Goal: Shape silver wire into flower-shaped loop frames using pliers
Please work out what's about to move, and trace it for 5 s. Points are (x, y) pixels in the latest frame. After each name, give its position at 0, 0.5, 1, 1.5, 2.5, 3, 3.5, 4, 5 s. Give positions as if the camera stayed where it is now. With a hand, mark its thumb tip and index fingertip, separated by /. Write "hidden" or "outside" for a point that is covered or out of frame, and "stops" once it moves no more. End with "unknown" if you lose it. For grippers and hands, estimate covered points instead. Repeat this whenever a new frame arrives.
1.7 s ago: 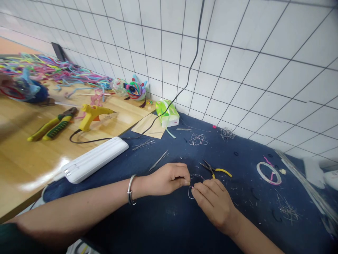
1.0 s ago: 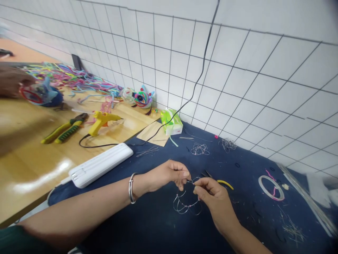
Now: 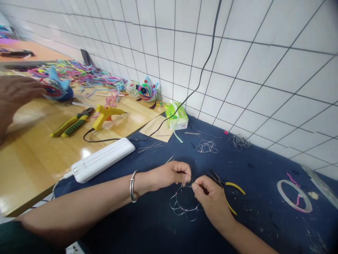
silver wire flower frame: (185, 201) (189, 198) (190, 201) (191, 200) (191, 197) (190, 195) (191, 200) stops
right hand: (194, 184)/(197, 193) (200, 183)/(199, 190) (199, 184)/(197, 190) (201, 181)/(200, 187) (203, 179)/(202, 184) (201, 181)/(202, 187) stops

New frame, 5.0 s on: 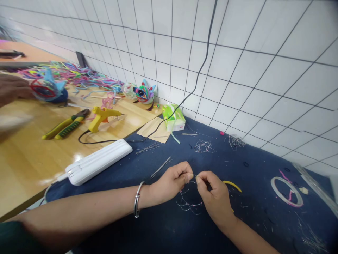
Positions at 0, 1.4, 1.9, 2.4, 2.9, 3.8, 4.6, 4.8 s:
silver wire flower frame: (190, 195) (191, 185) (191, 186) (193, 184) (193, 185) (190, 184) (190, 191) (189, 191)
left hand: (193, 175)/(189, 179) (190, 167)/(189, 172) (192, 168)/(188, 174) (192, 167)/(191, 171) (192, 172)/(188, 176) (190, 168)/(190, 174) stops

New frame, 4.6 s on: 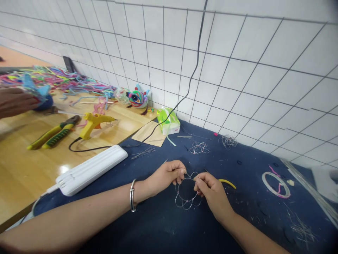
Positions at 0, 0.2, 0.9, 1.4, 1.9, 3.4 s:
silver wire flower frame: (187, 190) (187, 191) (186, 193) (186, 193) (185, 191) (176, 199)
left hand: (186, 170)/(185, 174) (186, 169)/(184, 175) (189, 176)/(189, 180) (187, 171)/(189, 179) (186, 171)/(185, 179) (179, 180)/(178, 185)
right hand: (198, 179)/(196, 184) (198, 180)/(196, 186) (197, 180)/(195, 186) (197, 179)/(194, 183) (197, 179)/(194, 183) (191, 186)/(188, 185)

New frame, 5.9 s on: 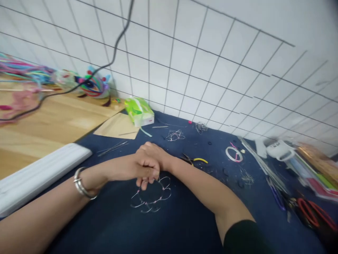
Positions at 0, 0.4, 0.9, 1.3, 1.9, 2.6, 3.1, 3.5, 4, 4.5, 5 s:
silver wire flower frame: (151, 195) (156, 219) (154, 207) (163, 179) (164, 180) (164, 181) (165, 185) (166, 188) (167, 184) stops
short straight silver wire: hidden (137, 158) (148, 149) (176, 164) (181, 166) (180, 165) (178, 165) stops
short straight silver wire: hidden (138, 158) (148, 150) (176, 165) (181, 167) (182, 168) hidden hidden hidden hidden hidden
left hand: (158, 174)/(156, 180) (165, 198)/(163, 205) (161, 187)/(161, 193) (164, 164)/(163, 169) (165, 165)/(164, 170) (165, 165)/(165, 170) (167, 168)/(167, 173) (168, 171)/(168, 176) (166, 172)/(166, 177) (165, 172)/(164, 179) (164, 172)/(161, 180)
right hand: (139, 162)/(142, 160) (146, 156)/(144, 156) (159, 153)/(156, 151) (186, 169)/(183, 170) (190, 170)/(185, 169) (188, 166)/(186, 167) (182, 173)/(180, 169) (180, 175)/(181, 180) stops

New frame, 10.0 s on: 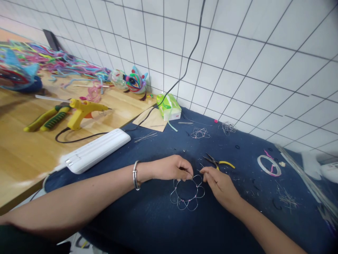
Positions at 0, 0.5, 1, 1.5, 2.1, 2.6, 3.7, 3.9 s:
silver wire flower frame: (187, 190) (185, 194) (184, 195) (184, 190) (185, 185) (184, 184) (181, 184) (181, 184)
small yellow-handled pliers: (218, 164) (218, 164) (218, 164) (218, 164) (219, 170) (225, 171) (201, 182) (201, 183)
short straight silver wire: (202, 168) (194, 178) (190, 178) (198, 167) (196, 161) (193, 159) (190, 159) (190, 159)
left hand: (191, 178)/(192, 181) (190, 181)/(191, 182) (189, 181)/(188, 184) (189, 176)/(188, 178) (190, 171)/(189, 173) stops
right hand: (207, 175)/(200, 174) (198, 179)/(194, 181) (194, 180)/(193, 178) (203, 167)/(202, 155) (221, 177)/(219, 165) (222, 175)/(225, 167) (218, 189)/(204, 183) (217, 189)/(203, 183)

